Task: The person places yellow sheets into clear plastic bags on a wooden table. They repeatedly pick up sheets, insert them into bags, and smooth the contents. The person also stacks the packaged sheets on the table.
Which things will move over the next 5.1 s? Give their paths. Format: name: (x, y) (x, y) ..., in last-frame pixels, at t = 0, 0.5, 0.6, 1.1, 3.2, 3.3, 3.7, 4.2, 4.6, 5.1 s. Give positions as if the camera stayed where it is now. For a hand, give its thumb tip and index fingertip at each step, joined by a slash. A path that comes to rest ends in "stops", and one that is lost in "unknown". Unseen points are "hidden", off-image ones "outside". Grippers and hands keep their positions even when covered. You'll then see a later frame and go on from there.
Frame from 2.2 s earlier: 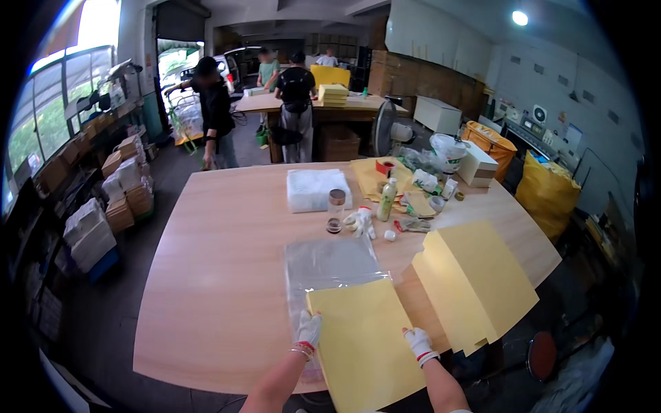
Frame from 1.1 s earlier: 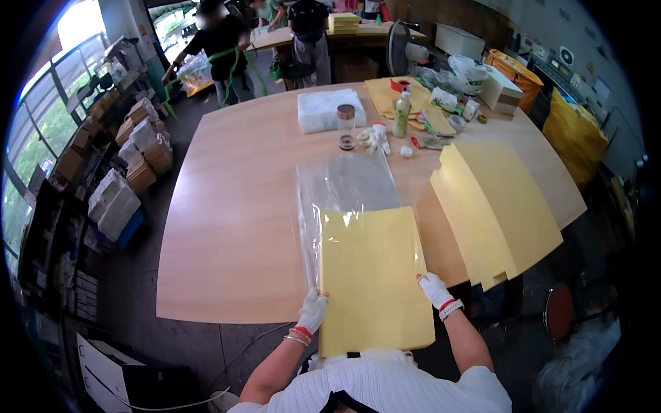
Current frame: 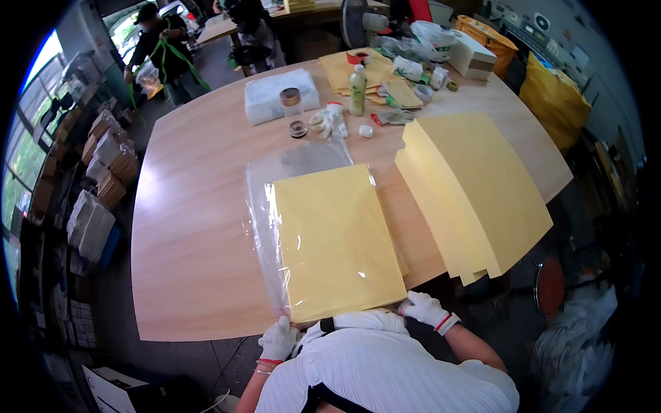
clear plastic bag: (330, 237) (332, 246) (332, 245) (334, 254) (328, 256) (328, 256) (335, 256) (331, 250) (331, 246) (327, 240)
left hand: (293, 329)/(285, 324) (293, 336)/(289, 335) (295, 337)/(289, 337) (301, 346)/(299, 345) (264, 343)/(266, 335) (268, 339)/(271, 333) (296, 349)/(300, 346) (281, 321)/(279, 322) (289, 317)/(286, 313) (285, 311)/(290, 310)
right hand: (403, 306)/(407, 298) (407, 296)/(413, 297) (406, 304)/(413, 304) (421, 310)/(424, 310) (421, 334)/(427, 321) (419, 327)/(427, 312) (412, 313)/(411, 309) (408, 286)/(409, 290) (404, 286)/(409, 288) (399, 272)/(400, 279)

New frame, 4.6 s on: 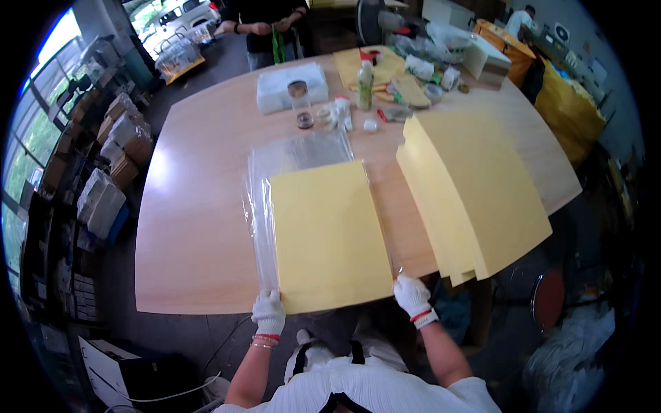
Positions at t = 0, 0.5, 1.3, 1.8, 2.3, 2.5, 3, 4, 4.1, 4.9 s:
bundle of yellow sheets: (329, 234) (323, 229) (225, 234) (190, 259) (189, 240) stops
clear plastic bag: (328, 235) (323, 229) (229, 234) (191, 258) (189, 239) stops
orange-yellow sheet: (485, 186) (485, 186) (485, 186) (485, 186) (485, 174) (486, 171) (485, 178) (500, 105) (492, 89) (410, 91)
left hand: (279, 299)/(277, 295) (276, 293)/(282, 293) (192, 288)/(191, 274) (168, 300)/(166, 294) (285, 262)/(281, 243) (284, 255)/(279, 234) (302, 249)/(296, 231) (293, 238)/(283, 218) (291, 237)/(281, 217) (298, 226)/(291, 209)
right hand: (395, 281)/(400, 284) (388, 265)/(389, 273) (289, 271)/(291, 265) (226, 289)/(236, 291) (471, 230)/(487, 231) (472, 234)/(484, 235) (471, 228)/(481, 230) (517, 87)/(519, 88) (492, 69)/(494, 70) (423, 108)/(423, 104)

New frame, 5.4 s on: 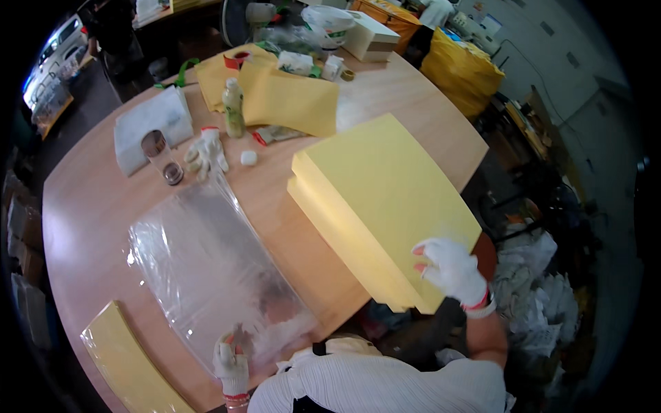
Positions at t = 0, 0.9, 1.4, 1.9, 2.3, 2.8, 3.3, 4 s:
left hand: (239, 350)/(233, 339) (240, 376)/(237, 366) (253, 373)/(250, 361) (415, 318)/(422, 305) (427, 282)/(433, 280) (429, 285)/(436, 280) (429, 307)/(436, 298) (378, 350)/(383, 345)
right hand: (419, 266)/(422, 252) (427, 300)/(435, 288) (438, 295)/(441, 275) (445, 291)/(447, 282) (447, 294)/(447, 282) (445, 295)/(447, 281) (454, 286)/(452, 268) (429, 303)/(436, 279)

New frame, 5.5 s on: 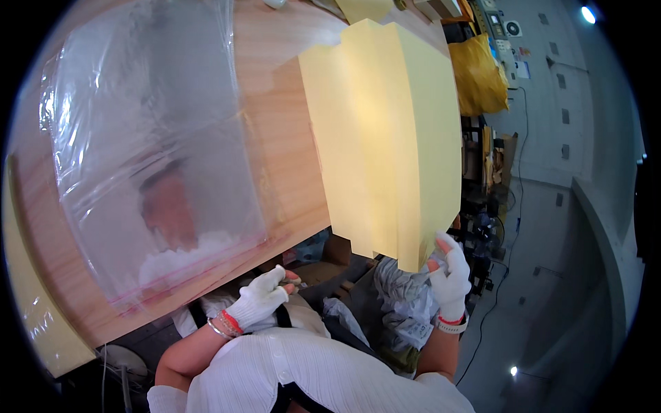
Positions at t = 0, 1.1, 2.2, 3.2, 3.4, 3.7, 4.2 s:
bundle of yellow sheets: (432, 139) (429, 141) (431, 124) (430, 126) (437, 126) (433, 112) (441, 112)
left hand: (288, 288)/(293, 283) (245, 301)/(248, 294) (320, 281)/(323, 272) (151, 267)/(145, 249) (144, 259)/(141, 241) (178, 237)/(175, 222) (252, 178)/(257, 165)
right hand: (427, 263)/(438, 239) (435, 256)/(446, 241) (472, 231)/(478, 219) (433, 262)/(448, 242) (449, 205)/(467, 177) (414, 85)/(431, 43) (450, 105)/(460, 80)

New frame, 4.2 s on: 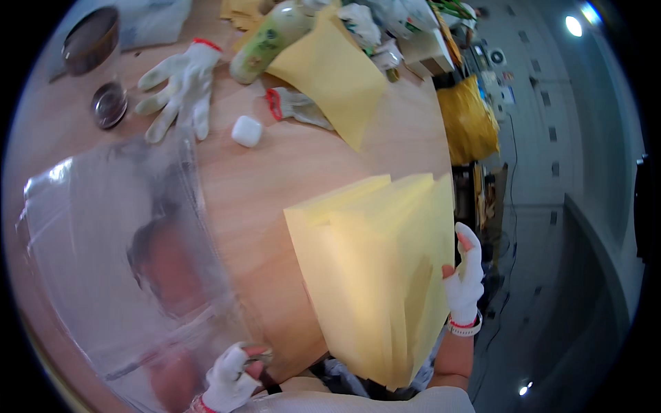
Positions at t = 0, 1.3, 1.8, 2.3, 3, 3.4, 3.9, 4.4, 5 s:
bundle of yellow sheets: (434, 268) (436, 306) (358, 360) (203, 348) (191, 346) (193, 351) (214, 394) stops
orange-yellow sheet: hidden hidden hidden hidden hidden (390, 295) (405, 322) (358, 363) (388, 330)
thin bunch of yellow sheets: hidden hidden (384, 235) (384, 235) (389, 225) (397, 228) (402, 230) (370, 241) (386, 234)
left hand: (264, 366)/(264, 349) (393, 363)/(387, 346) outside/(307, 397) (176, 407)/(162, 385) outside/(161, 399) outside/(157, 410) (310, 410)/(311, 394) (367, 354)/(366, 346) (377, 338)/(362, 334)
right hand: (444, 266)/(458, 237) (414, 382)/(423, 379) (381, 385)/(377, 375) (273, 370)/(276, 354) (388, 334)/(399, 326) (407, 327)/(405, 325) (425, 334)/(426, 332) (375, 395)/(391, 381) (445, 367)/(446, 362)

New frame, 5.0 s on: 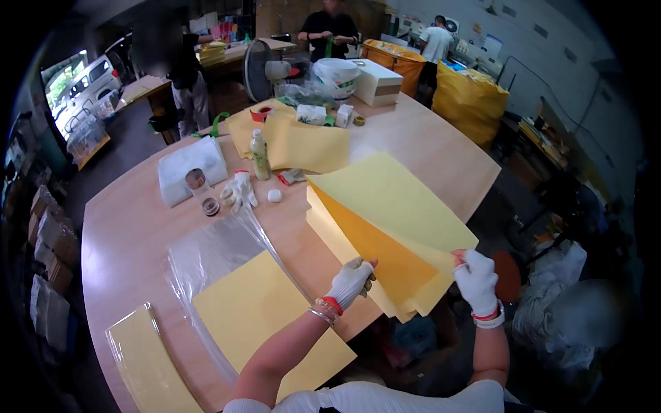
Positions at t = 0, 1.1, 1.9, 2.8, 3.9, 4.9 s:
bundle of yellow sheets: (263, 322) (263, 322) (263, 322) (270, 327) (259, 310) (247, 303)
orange-yellow sheet: (380, 253) (302, 141) (308, 151) stops
thin bunch of yellow sheets: (398, 212) (392, 231) (302, 295) (275, 318) (293, 311) (281, 294)
left hand: (373, 261)/(371, 269) (301, 155)/(303, 160) (256, 338)/(261, 332) (233, 361)/(228, 357) (194, 274)/(196, 262) (202, 289)/(203, 279)
right hand: (456, 264)/(453, 259) (468, 281)/(471, 264) (302, 390)/(295, 384) (335, 361)/(336, 355) (361, 379)/(378, 374) (262, 325)/(264, 301)

